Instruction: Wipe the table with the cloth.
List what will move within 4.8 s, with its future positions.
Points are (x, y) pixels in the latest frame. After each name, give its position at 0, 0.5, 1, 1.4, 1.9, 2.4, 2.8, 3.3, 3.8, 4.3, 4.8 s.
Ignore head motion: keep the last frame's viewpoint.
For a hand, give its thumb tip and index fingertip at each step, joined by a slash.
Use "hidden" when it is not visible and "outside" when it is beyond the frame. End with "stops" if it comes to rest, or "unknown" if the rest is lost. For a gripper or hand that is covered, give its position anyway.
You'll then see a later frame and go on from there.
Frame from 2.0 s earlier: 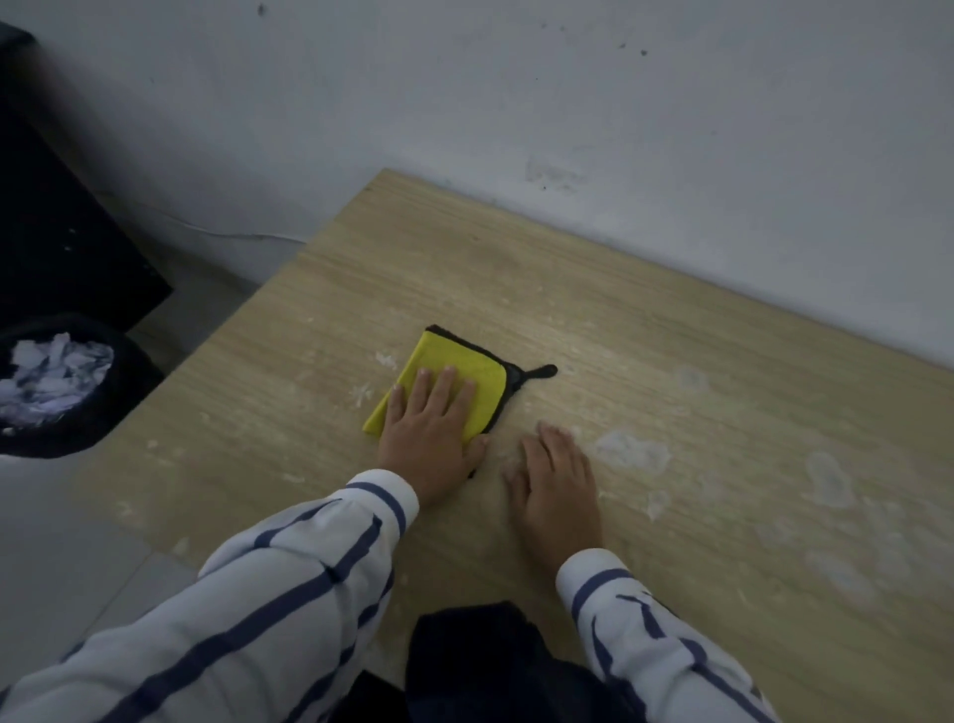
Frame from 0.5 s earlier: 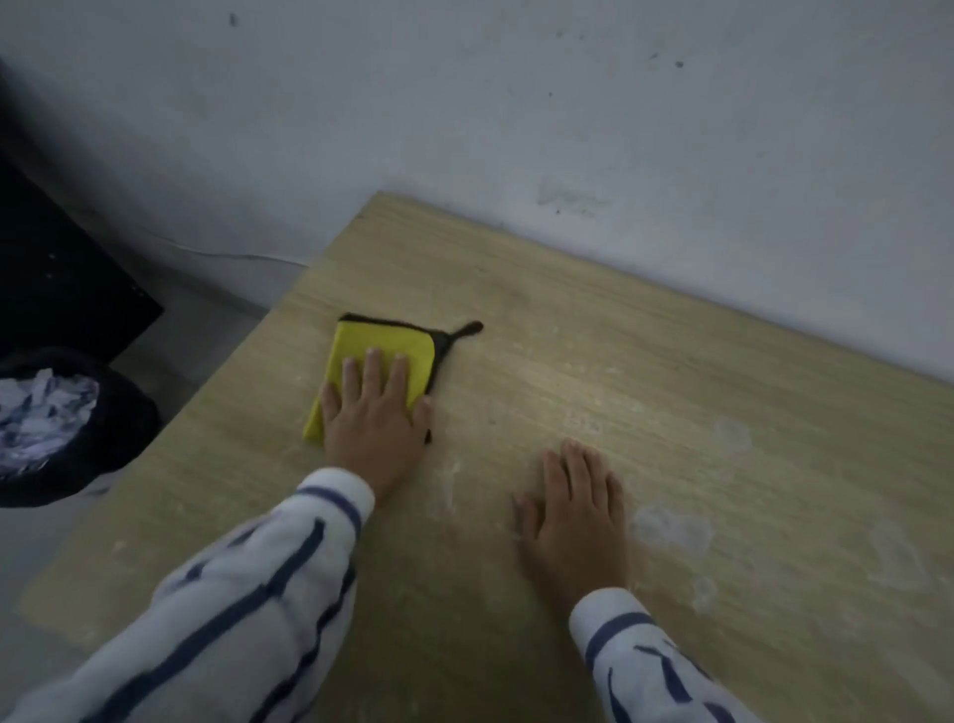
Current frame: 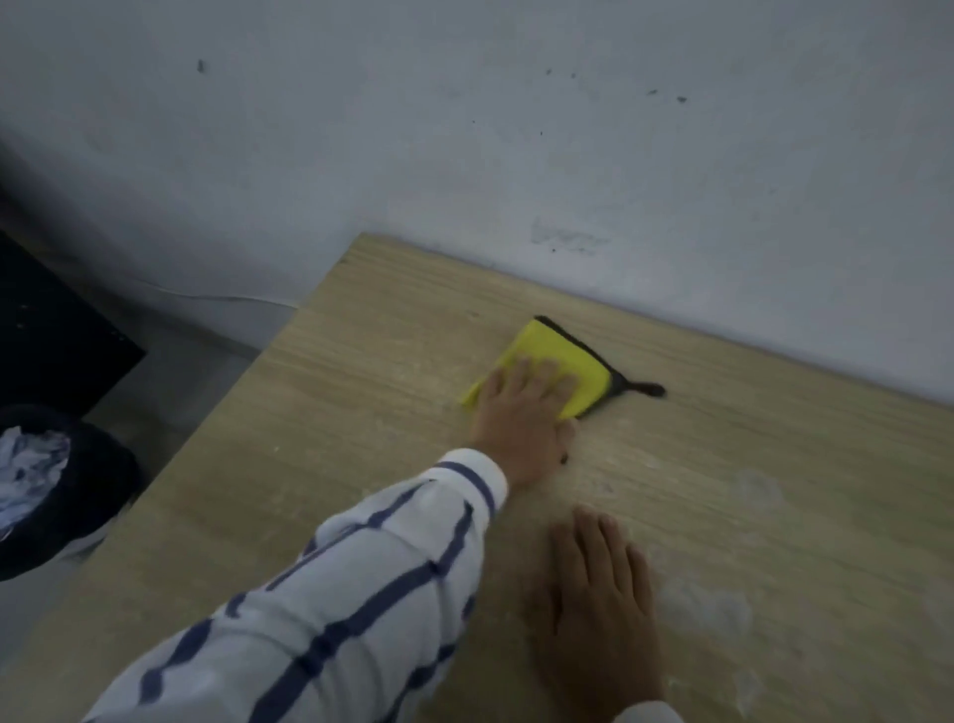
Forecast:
yellow cloth with black trim: (547, 373) (449, 439) (320, 615) (246, 667) (452, 717) (558, 715) (711, 685) outside outside outside outside
left hand: (569, 423)/(572, 376) (490, 489)/(486, 433) (374, 672)/(360, 581) (320, 690)/(291, 608) outside/(490, 675) (446, 685)/(433, 608) (544, 654)/(523, 577) (589, 637)/(564, 560) (623, 649)/(598, 569) (695, 686)/(658, 598) (765, 680)/(722, 598)
right hand: (545, 556)/(566, 547) (533, 561)/(559, 525) (520, 531)/(541, 489) (501, 594)/(515, 547) (619, 698)/(613, 625) outside/(502, 660) (645, 688)/(679, 611) outside/(868, 707) outside outside outside

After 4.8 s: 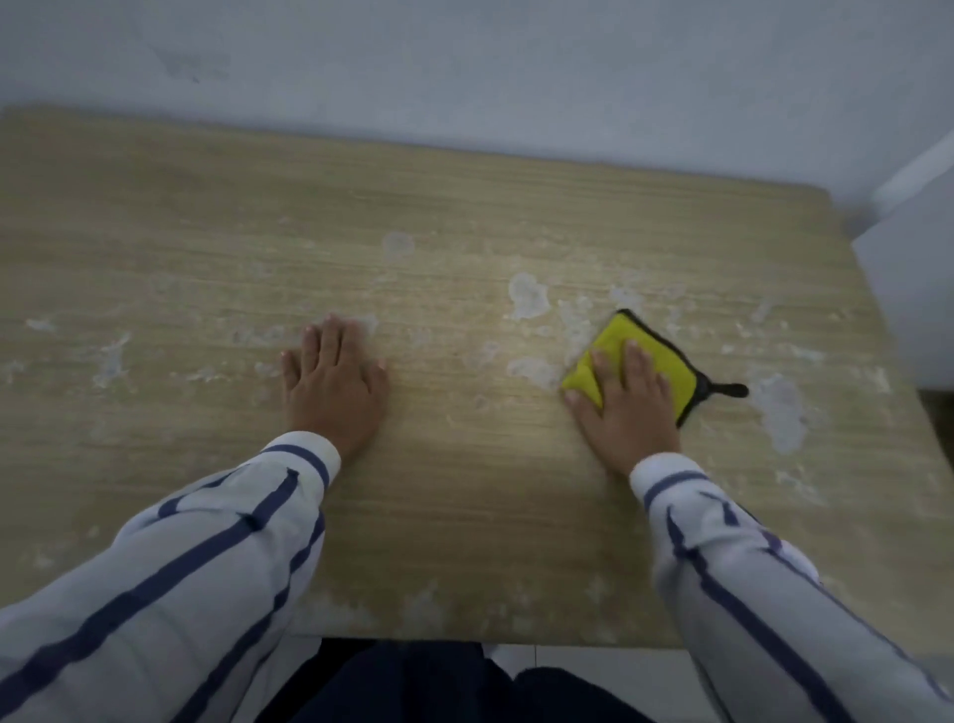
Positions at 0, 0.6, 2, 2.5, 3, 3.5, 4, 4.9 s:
yellow cloth with black trim: (634, 374) (567, 304) (603, 225) (731, 286) (759, 347) (730, 447) (683, 450) (409, 316)
left hand: (375, 359)/(350, 319) (394, 312)/(359, 278) (414, 260)/(384, 228) (511, 296)/(488, 259) (572, 336)/(551, 295) (601, 375)/(582, 331) (600, 423)/(602, 385) (411, 280)/(421, 284)
right hand: (570, 387)/(600, 350) (523, 317)/(558, 283) (564, 228)/(587, 206) (692, 290)/(718, 268) (721, 359)/(738, 332) (691, 471)/(698, 430) (651, 473)/(684, 439) (415, 312)/(410, 311)

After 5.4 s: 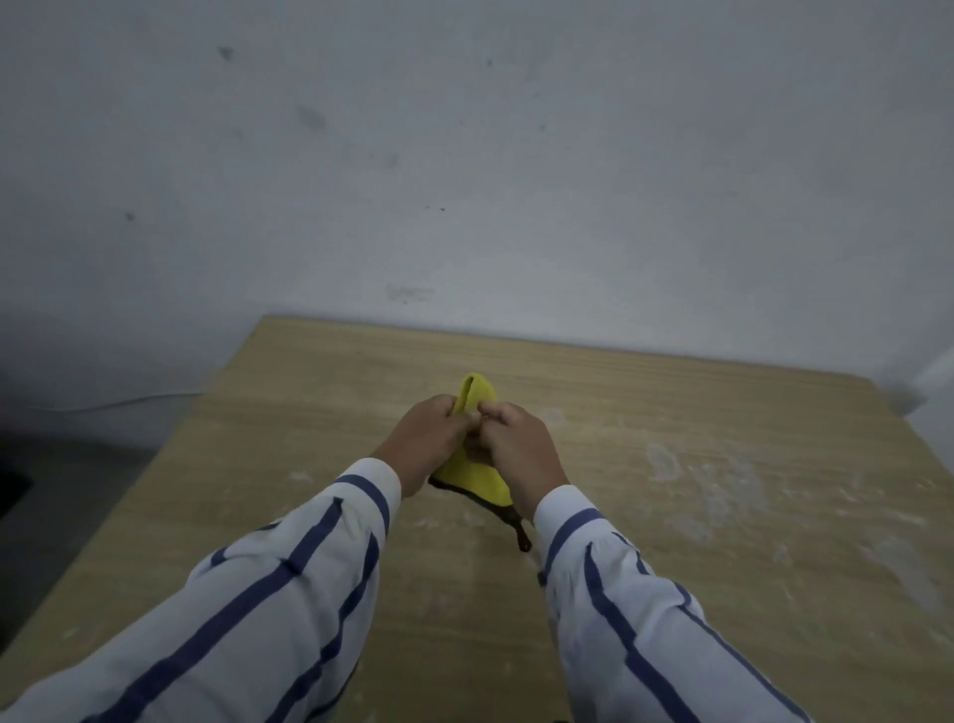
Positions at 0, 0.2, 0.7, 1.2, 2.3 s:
yellow cloth with black trim: (477, 447) (431, 436) (362, 399) (277, 309) (295, 349)
left hand: (484, 406)/(477, 427) (429, 400)/(432, 411) (321, 377)/(320, 383) (247, 290)/(253, 302) (283, 352)/(286, 337)
right hand: (477, 426)/(468, 411) (451, 408)/(449, 375) (383, 364)/(391, 374) (293, 292)/(295, 310) (302, 363)/(323, 342)

